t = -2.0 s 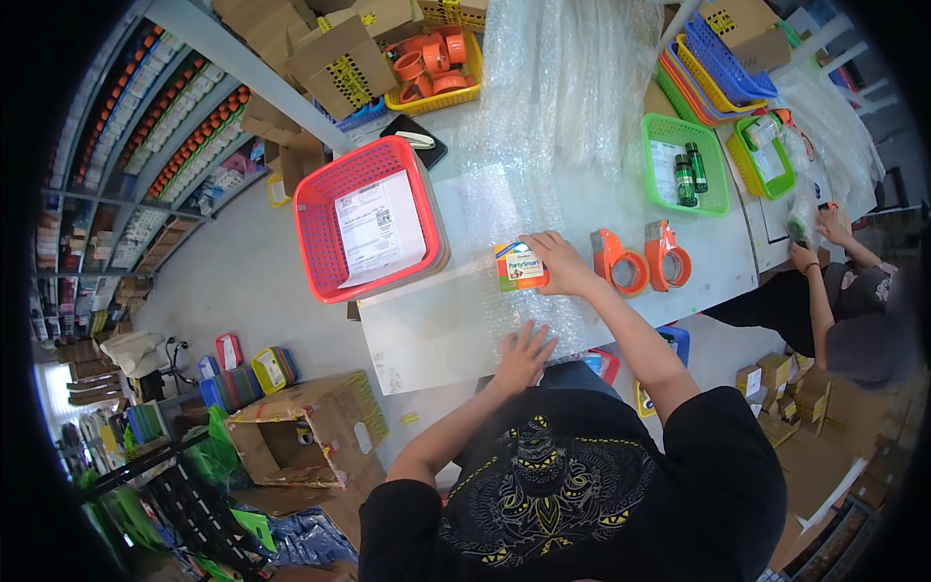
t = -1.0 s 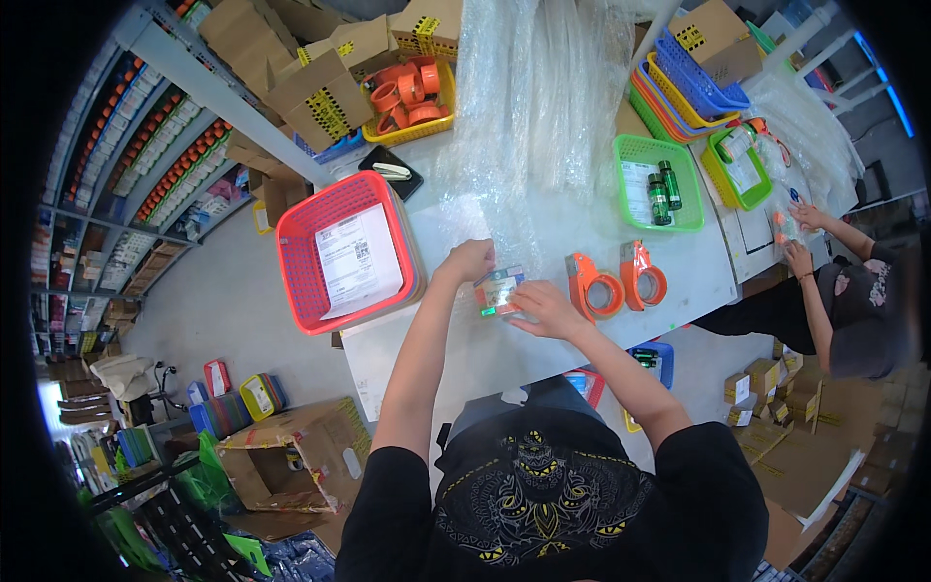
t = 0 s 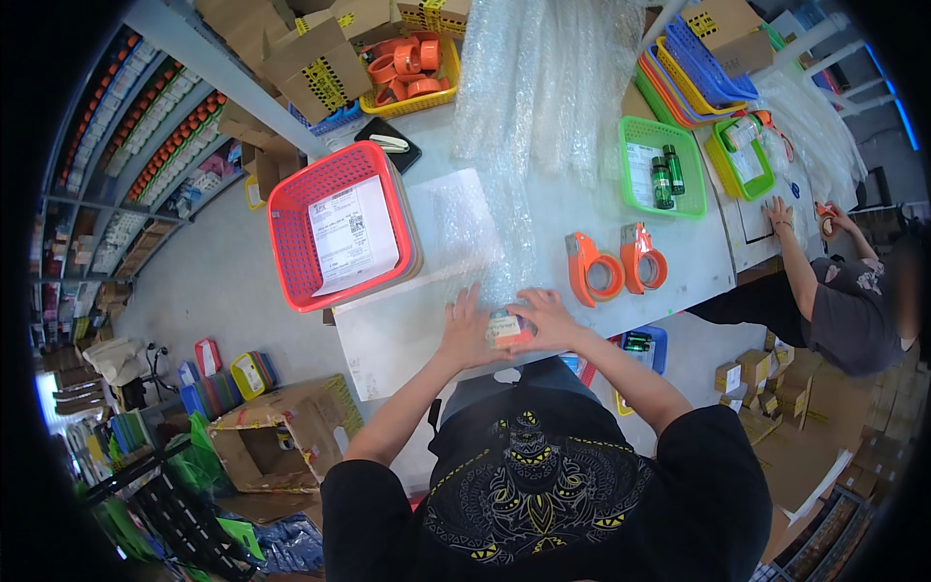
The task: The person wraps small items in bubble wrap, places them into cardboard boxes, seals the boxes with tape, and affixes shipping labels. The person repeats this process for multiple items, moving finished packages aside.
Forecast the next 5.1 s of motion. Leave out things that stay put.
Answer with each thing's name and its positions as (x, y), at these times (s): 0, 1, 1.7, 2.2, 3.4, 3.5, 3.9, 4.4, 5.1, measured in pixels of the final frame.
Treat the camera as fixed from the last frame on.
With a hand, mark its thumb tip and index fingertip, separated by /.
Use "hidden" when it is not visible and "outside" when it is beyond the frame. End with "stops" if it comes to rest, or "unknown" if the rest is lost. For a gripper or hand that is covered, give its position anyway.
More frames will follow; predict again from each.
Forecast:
small orange and white product box: (509, 330) (503, 283) (490, 281) (483, 263) (497, 257) (501, 253) (493, 243) (501, 273) (490, 279)
bubble wrap sheet: (509, 298) (512, 267) (496, 279) (497, 256) (508, 250) (512, 246) (495, 237) (499, 273) (490, 279)
orange dispenser with clear tape: (594, 271) (594, 271) (594, 271) (598, 271) (572, 302) (568, 300) (571, 280) (596, 243) (596, 243)
left hand: (505, 353)/(489, 302) (491, 292)/(501, 261) (481, 310)/(490, 283) (487, 275)/(487, 244) (513, 278)/(499, 239) (521, 270)/(504, 230) (487, 247)/(473, 210) (490, 294)/(460, 264) (489, 285)/(479, 277)
right hand: (515, 351)/(511, 308) (510, 216)/(505, 214) (518, 306)/(508, 292) (572, 308)/(575, 295) (570, 294)/(572, 278) (551, 299)/(555, 283) (560, 287)/(567, 265) (526, 286)/(540, 258) (509, 283)/(512, 269)

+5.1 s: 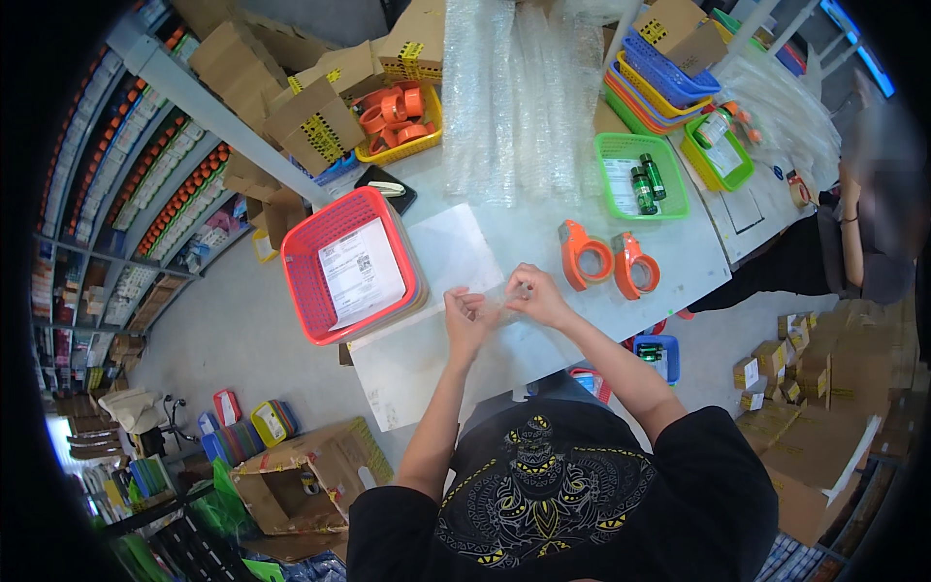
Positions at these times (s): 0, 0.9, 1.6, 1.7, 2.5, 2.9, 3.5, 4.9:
small orange and white product box: (492, 303) (518, 308) (512, 276) (507, 276) (500, 299) (494, 298) (522, 293) (526, 294)
bubble wrap sheet: (492, 303) (517, 305) (512, 276) (507, 276) (499, 299) (491, 298) (517, 293) (526, 294)
orange dispenser with clear tape: (585, 256) (559, 311) (580, 305) (579, 281) (583, 263) stops
left hand: (492, 309)/(481, 302) (533, 323)/(511, 282) (508, 267)/(496, 250) (503, 264)/(482, 246) (493, 314)/(462, 301) (466, 311)/(464, 310) (460, 285)/(449, 287) (515, 303)/(515, 290)
right hand: (509, 304)/(511, 291) (549, 302)/(542, 297) (577, 320)/(580, 295) (574, 309)/(577, 279) (519, 306)/(531, 275) (519, 306)/(525, 285) (539, 309)/(536, 271) (566, 292)/(571, 279)

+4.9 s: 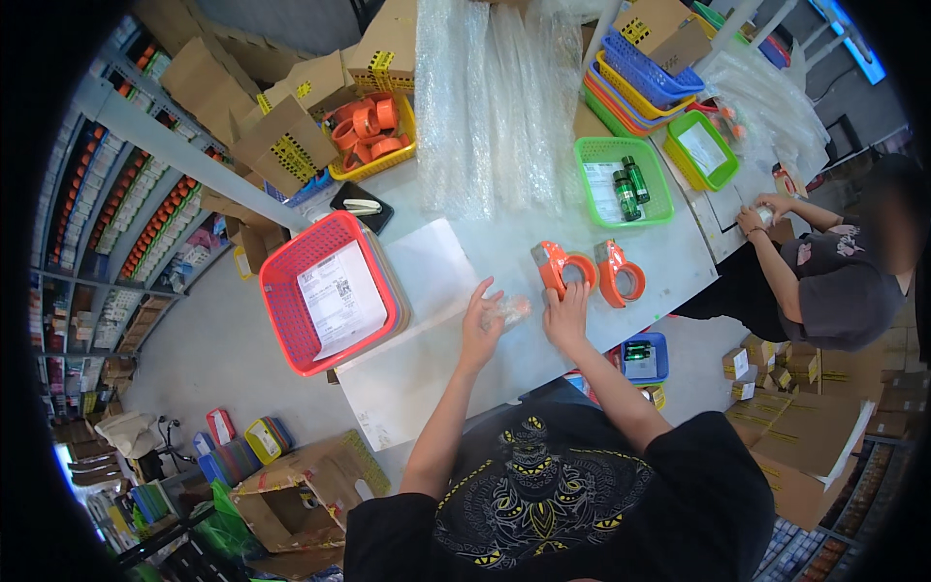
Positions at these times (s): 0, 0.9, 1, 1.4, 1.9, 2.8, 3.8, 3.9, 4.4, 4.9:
small orange and white product box: (509, 310) (516, 304) (520, 296) (496, 295) (498, 314) hidden hidden hidden (464, 329) (464, 329)
bubble wrap sheet: (509, 310) (516, 304) (520, 296) (496, 295) (498, 314) hidden hidden hidden (464, 329) (464, 329)
orange dispenser with clear tape: (564, 271) (594, 353) (572, 341) (579, 310) (573, 288) stops
small cardboard box: hidden hidden hidden hidden hidden (333, 364) (355, 348) (351, 347) (359, 405) (421, 419)
left hand: (499, 319)/(498, 306) (512, 314)/(521, 298) (515, 312)/(526, 306) (497, 279)/(481, 277) (512, 326)/(485, 291) (332, 399)/(335, 398) (362, 366)/(349, 377) (357, 369)/(349, 377) (343, 398)/(344, 392) (401, 430)/(371, 405)
right hand: (550, 303)/(554, 290) (601, 381)/(590, 355) (571, 360)/(563, 335) (578, 320)/(581, 297) (504, 236)/(501, 221) (352, 417)/(337, 422) (350, 376)/(351, 369) (342, 374)/(344, 369) (367, 434)/(360, 436) (344, 296)/(335, 296)

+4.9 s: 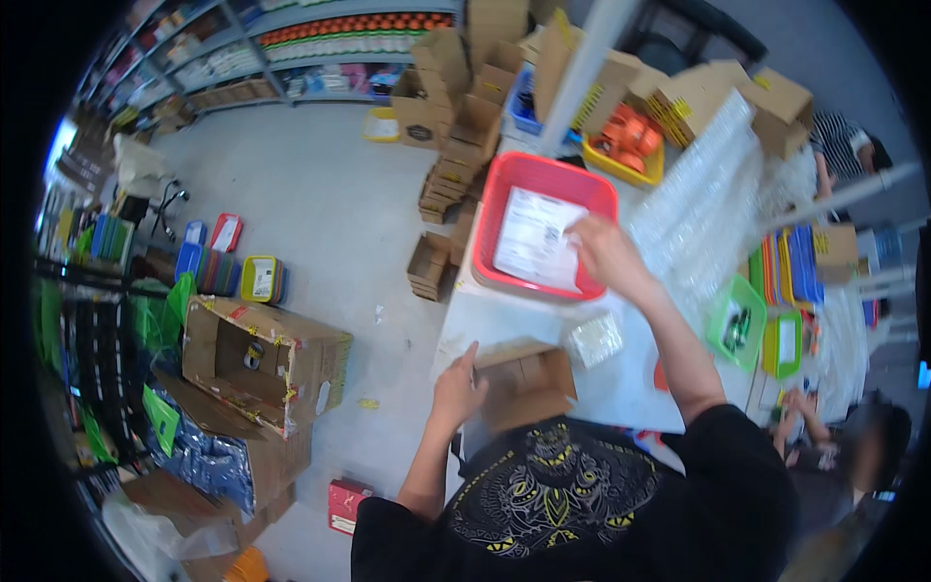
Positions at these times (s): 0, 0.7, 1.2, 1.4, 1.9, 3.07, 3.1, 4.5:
small orange and white product box: (594, 340) (703, 337) (602, 362) (600, 364) (597, 366) (616, 370) (617, 367) hidden
bubble wrap sheet: (594, 340) (703, 337) (602, 362) (600, 364) (597, 366) (616, 370) (617, 367) hidden
small cardboard box: (524, 386) (595, 380) (612, 371) (614, 371) (615, 373) (615, 372) (618, 370) (635, 366)
left hand: (488, 382)/(474, 341) (564, 355)/(577, 316) (575, 358)/(577, 332) (577, 358)/(577, 334) (578, 364)/(579, 340) (596, 383)/(598, 368) (597, 374)/(600, 359) (629, 346)/(631, 332)
right hand: (579, 245)/(568, 237) (705, 352)/(702, 324) (603, 372)/(611, 349) (601, 366)/(607, 346) (615, 373)/(619, 356) (591, 400)/(601, 398) (591, 396)/(600, 397) (612, 391)/(640, 366)

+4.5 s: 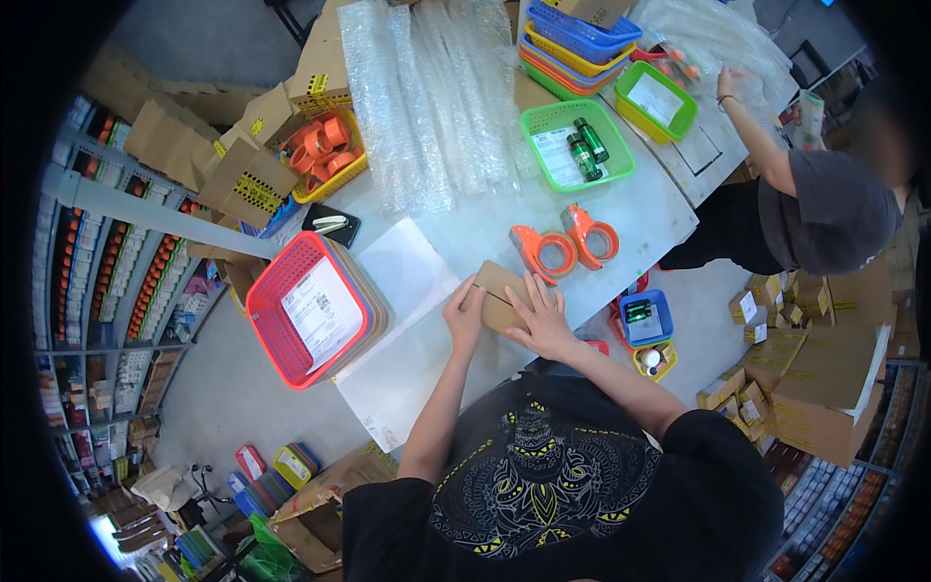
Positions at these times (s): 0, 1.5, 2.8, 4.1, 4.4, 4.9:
orange dispenser with yellow tape: (591, 237) (515, 301) (575, 335) (602, 236) stops
small cardboard box: (502, 298) (500, 313) (513, 293) (465, 293) stops
white paper shipping label: (320, 310) (320, 310) (320, 310) (483, 327) (491, 308) (517, 330)
left hand: (481, 289)/(473, 275) (480, 276)/(481, 281) (557, 321)/(552, 285) (440, 361)/(416, 333) (453, 359)/(438, 333) (466, 351)/(466, 345)
right hand: (507, 335)/(508, 293) (530, 343)/(524, 309) (571, 350)/(565, 331) (513, 324)/(494, 290) (530, 328)/(522, 305) (535, 349)/(537, 335)

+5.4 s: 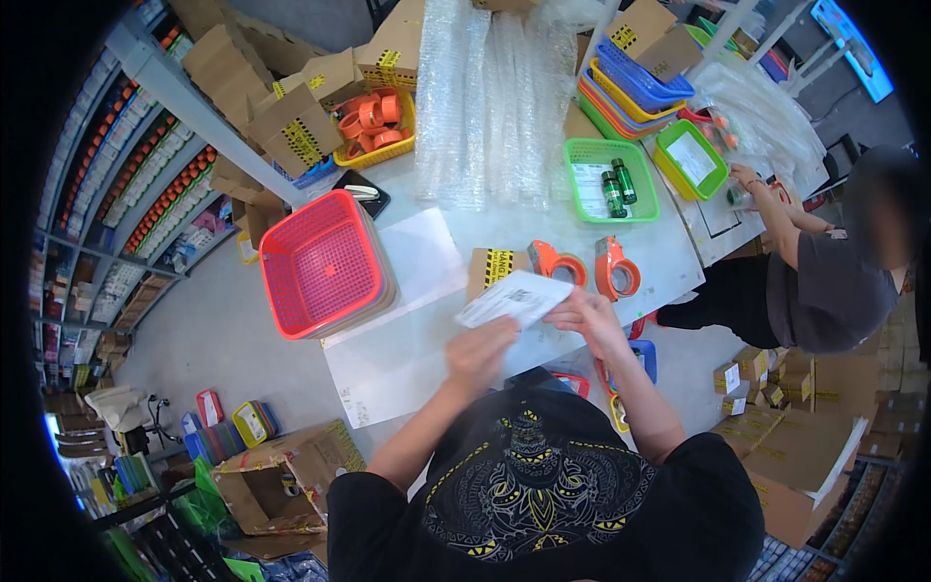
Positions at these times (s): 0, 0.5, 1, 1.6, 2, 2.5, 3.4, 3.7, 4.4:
orange dispenser with clear tape: (557, 266) (557, 266) (557, 266) (557, 266) (557, 266) (557, 266) (558, 269) (577, 281) (568, 378)
small cardboard box: (496, 272) (488, 329) (483, 332) (483, 332) (483, 332) (483, 332) (484, 324) stops
white paper shipping label: (514, 301) (466, 289) (476, 302) (475, 300) (475, 299) (467, 295) (491, 320) (494, 316) (486, 323)
left hand: (512, 340)/(512, 321) (478, 350)/(450, 290) (452, 336)/(451, 335) (451, 318)/(442, 328) (462, 340)/(473, 322) (465, 333)/(466, 319) (504, 348)/(499, 298) (513, 337)/(495, 288) (473, 264)/(473, 266)
right hand: (567, 289)/(559, 297) (514, 299)/(502, 294) (512, 320)/(514, 317) (505, 309)/(515, 310) (507, 331)/(493, 318) (510, 309)/(503, 305) (547, 299)/(547, 290) (576, 313)/(587, 293) (573, 414)/(569, 379)

